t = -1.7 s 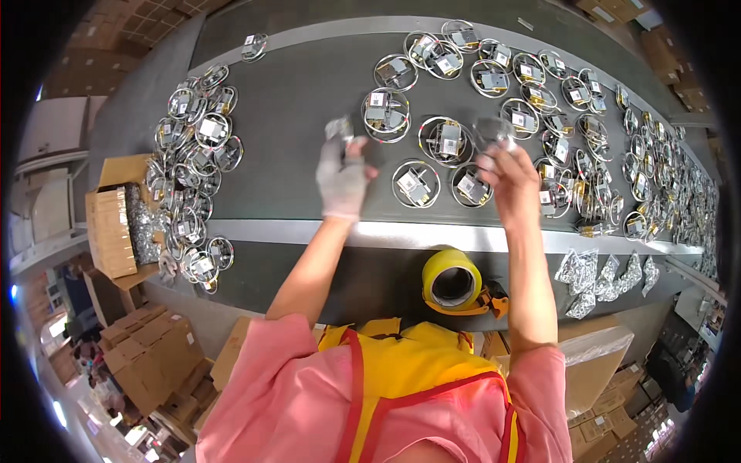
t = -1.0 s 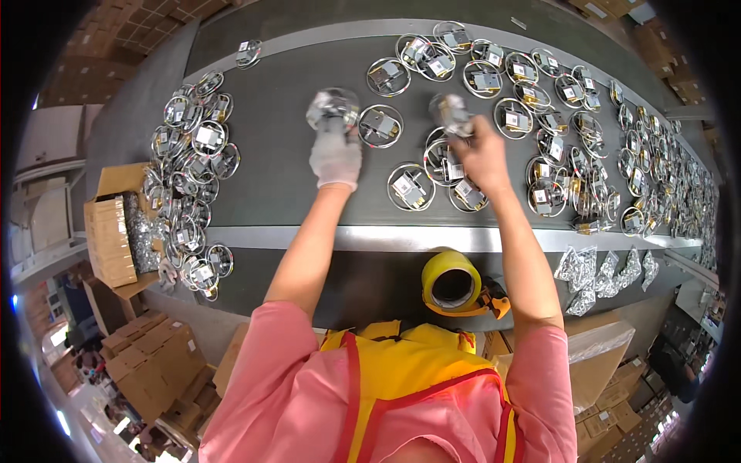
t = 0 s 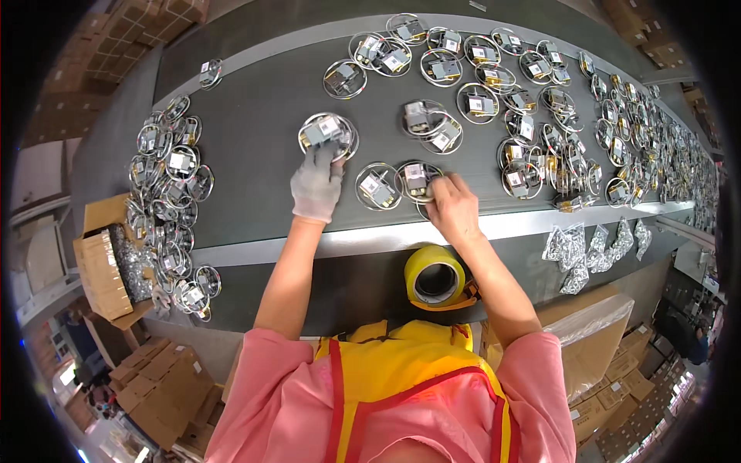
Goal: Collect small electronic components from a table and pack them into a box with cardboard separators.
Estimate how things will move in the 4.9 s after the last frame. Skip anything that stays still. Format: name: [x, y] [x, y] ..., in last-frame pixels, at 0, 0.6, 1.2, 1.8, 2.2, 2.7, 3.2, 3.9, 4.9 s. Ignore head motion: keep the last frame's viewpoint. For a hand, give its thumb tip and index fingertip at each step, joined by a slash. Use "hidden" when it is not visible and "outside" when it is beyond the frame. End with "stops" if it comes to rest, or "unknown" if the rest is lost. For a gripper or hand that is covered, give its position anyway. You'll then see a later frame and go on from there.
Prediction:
bunch of metal components with coiled tubes: [326, 133] [323, 137] [320, 125] [320, 143] [357, 163] [301, 41] [303, 104] [373, 98] [265, 145]
bunch of metal components with coiled tubes: [419, 179] [411, 97] [464, 106] [460, 144] [445, 174] [404, 144] [442, 132] [455, 132] [430, 141]
metal component with coiled tube: [379, 186] [379, 186] [379, 186] [367, 165] hidden hidden hidden hidden hidden
metal component with coiled tube: [430, 187] [430, 187] [430, 187] [430, 187] [430, 187] [384, 157] [399, 146] [386, 179] [386, 179]
metal component with coiled tube: [344, 79] [344, 79] [344, 79] [344, 79] [344, 79] [344, 79] [344, 79] [344, 79] [289, 162]
left hand: [337, 161]/[326, 143] [330, 168]/[324, 152] [348, 148]/[335, 149] [339, 169]/[333, 162] [347, 181]/[349, 172] [312, 49]/[318, 53] [311, 123]/[310, 121] [359, 124]/[361, 113] [278, 167]/[274, 163]
right hand: [433, 195]/[434, 188] [409, 117]/[430, 106] [470, 114]/[468, 122] [459, 156]/[467, 157] [436, 221]/[445, 187] [395, 192]/[403, 161] [436, 162]/[450, 144] [452, 160]/[458, 142] [435, 163]/[436, 146]

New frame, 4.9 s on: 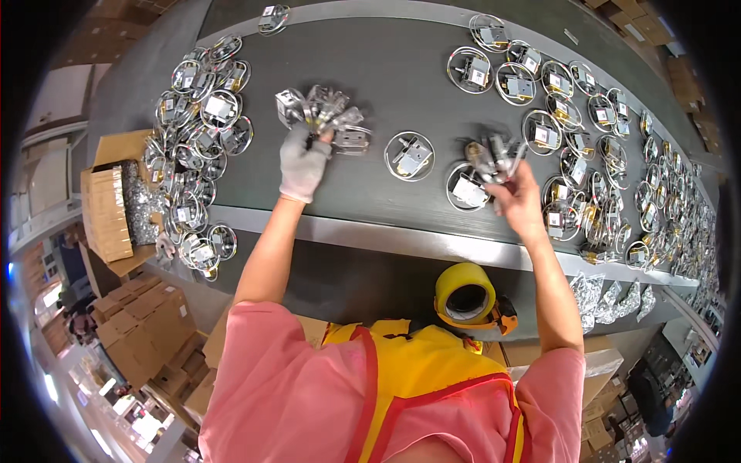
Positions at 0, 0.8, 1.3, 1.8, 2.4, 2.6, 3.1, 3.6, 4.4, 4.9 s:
bunch of metal components with coiled tubes: [320, 111] [371, 110] [408, 119] [362, 130] [333, 159] [342, 184] [566, 371] [506, 334] stops
bunch of metal components with coiled tubes: [494, 156] [510, 182] [555, 196] [505, 31] [456, 48] [503, 70] [579, 395] [490, 370] [486, 359] [482, 352]
left hand: [329, 138]/[325, 134] [390, 128]/[379, 121] [426, 143]/[422, 133] [373, 152]/[366, 142] [341, 175]/[337, 170] [339, 200]/[339, 198] [549, 381]/[565, 370] [506, 342]/[510, 331] [506, 322]/[505, 315] [489, 343]/[507, 329]
right hand: [493, 180]/[499, 163] [502, 201]/[517, 191] [547, 209]/[557, 205] [477, 61]/[487, 50] [451, 80]/[444, 63] [493, 101]/[511, 84] [566, 398]/[577, 398] [490, 367]/[491, 371] [490, 373]/[483, 365] [478, 370]/[476, 371]

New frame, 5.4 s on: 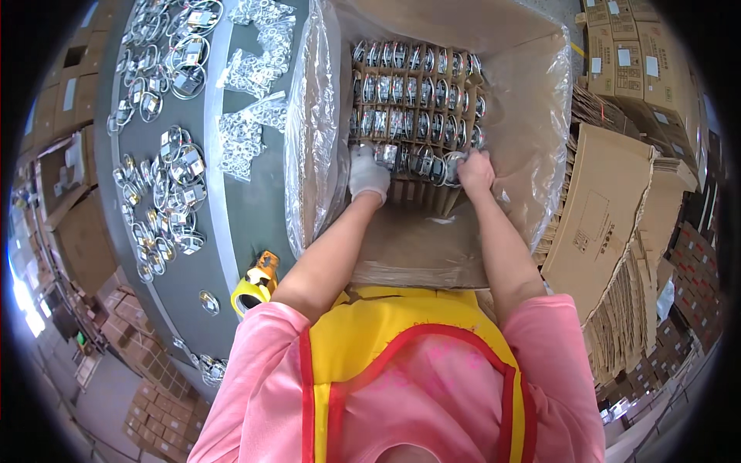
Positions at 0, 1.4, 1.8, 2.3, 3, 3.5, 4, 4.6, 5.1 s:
metal component with coiled tube: hidden hidden hidden hidden hidden [152, 275] [158, 264] [202, 292] [202, 292]
left hand: [375, 164]/[372, 149] [409, 173]/[394, 144] [386, 156]/[377, 146] [386, 161]/[383, 154] [440, 69]/[435, 46] [206, 241]/[187, 242] [166, 260]/[160, 267] [189, 301]/[183, 298] [153, 267]/[152, 266]
right hand: [460, 161]/[472, 152] [426, 166]/[433, 161] [432, 180]/[436, 178] [437, 171]/[446, 177] [423, 100]/[415, 100] [206, 173]/[202, 164] [169, 223]/[156, 205] [166, 245]/[165, 235] [151, 198]/[139, 190]

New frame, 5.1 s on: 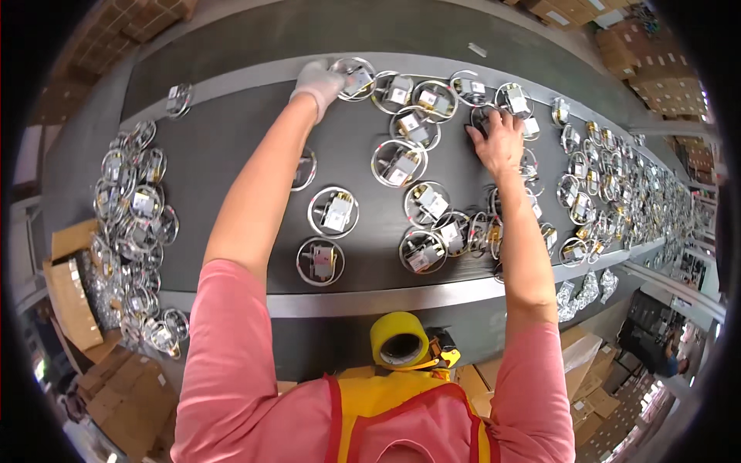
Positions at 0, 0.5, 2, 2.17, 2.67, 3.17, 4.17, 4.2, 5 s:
metal component with coiled tube: [320, 262] [320, 262] [320, 262] [320, 262] [320, 262] [307, 262] [328, 246] [328, 246] hidden
bunch of metal components with coiled tubes: hidden hidden [319, 177] [334, 202] [279, 214] [254, 223] [328, 242] [325, 242] [262, 161]
bunch of metal components with coiled tubes: hidden hidden [440, 156] [429, 165] [415, 155] [357, 203] [405, 170] [414, 157] [413, 132]
metal component with coiled tube: [353, 79] [309, 116] [300, 116] stops
metal component with coiled tube: [301, 169] [301, 169] [301, 169] [301, 169] [301, 169] [301, 169] [301, 169] [301, 169] [267, 158]
left hand: [347, 80]/[337, 69] [295, 147]/[309, 131] [307, 213]/[317, 198] [307, 217]/[325, 205] [276, 245]/[280, 236] [282, 241]/[274, 242] [342, 268]/[338, 255] [339, 267]/[334, 255] [289, 182]/[278, 182]
right hand: [471, 130]/[486, 113] [471, 171]/[473, 148] [448, 186]/[449, 177] [433, 196]/[434, 190] [403, 180]/[408, 181] [380, 236]/[371, 228] [396, 184]/[403, 187] [407, 168]/[412, 173] [407, 159]/[413, 156]

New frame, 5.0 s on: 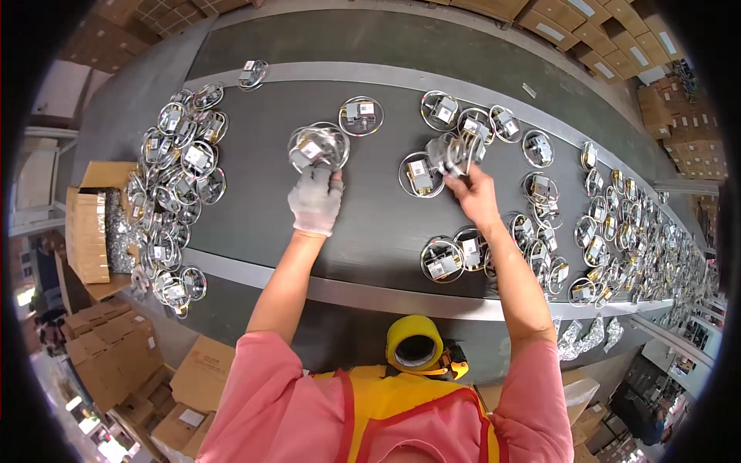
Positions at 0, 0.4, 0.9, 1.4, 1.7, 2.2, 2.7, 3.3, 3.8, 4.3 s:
bunch of metal components with coiled tubes: [318, 148] [305, 124] [359, 100] [359, 199] [510, 338] [524, 431] [456, 376] [452, 374] [458, 377] [457, 377]
bunch of metal components with coiled tubes: [456, 152] [434, 159] [450, 77] [522, 221] [583, 416] [489, 436] [458, 426] [446, 412] [443, 403] [450, 410]
left hand: [338, 173]/[329, 170] [320, 134]/[317, 133] [363, 135]/[358, 124] [360, 220]/[357, 211] [473, 343]/[486, 324] [504, 430]/[513, 422] [445, 372]/[447, 367] [451, 357]/[455, 343] [447, 368]/[457, 355] [448, 361]/[452, 353]
right hand: [447, 175]/[453, 174] [430, 191]/[434, 175] [421, 111]/[441, 91] [499, 221]/[512, 208] [547, 396]/[564, 390] [476, 412]/[478, 411] [443, 408]/[443, 409] [433, 408]/[429, 404] [428, 410]/[428, 411] [435, 396]/[431, 399]

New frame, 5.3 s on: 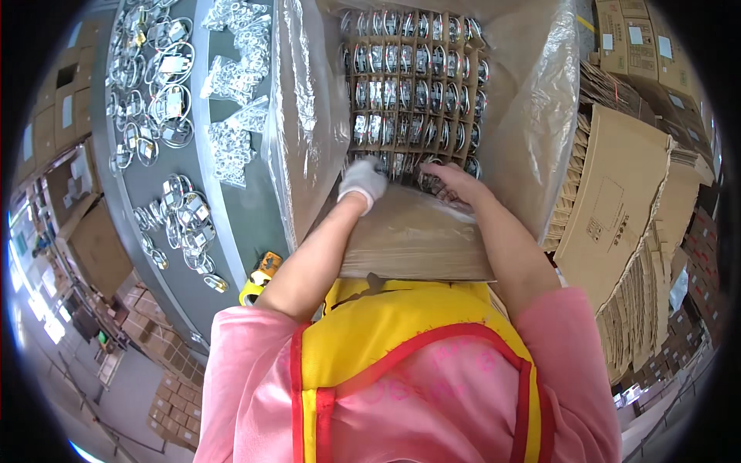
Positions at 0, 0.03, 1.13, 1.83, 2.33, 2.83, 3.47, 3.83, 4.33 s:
bunch of metal components with coiled tubes: [443, 171] [442, 172] [437, 168] [453, 173] [458, 177] hidden hidden hidden hidden
flat brown cardboard sheet: hidden hidden hidden hidden [702, 196] [694, 174] [718, 220] outside [483, 274]
left hand: [375, 174]/[372, 162] [385, 177]/[385, 166] [429, 178]/[427, 160] [418, 179]/[423, 167] [324, 178]/[334, 134] [228, 208]/[219, 195] [705, 180]/[702, 164] [344, 361]/[255, 256] [419, 345]/[402, 302]
right hand: [422, 170]/[432, 181] [423, 169]/[430, 181] [437, 172]/[443, 173] [439, 178]/[445, 178] [547, 45]/[562, 32] [688, 146]/[689, 165] [671, 199]/[674, 198] [672, 217]/[679, 215] [702, 191]/[709, 189]

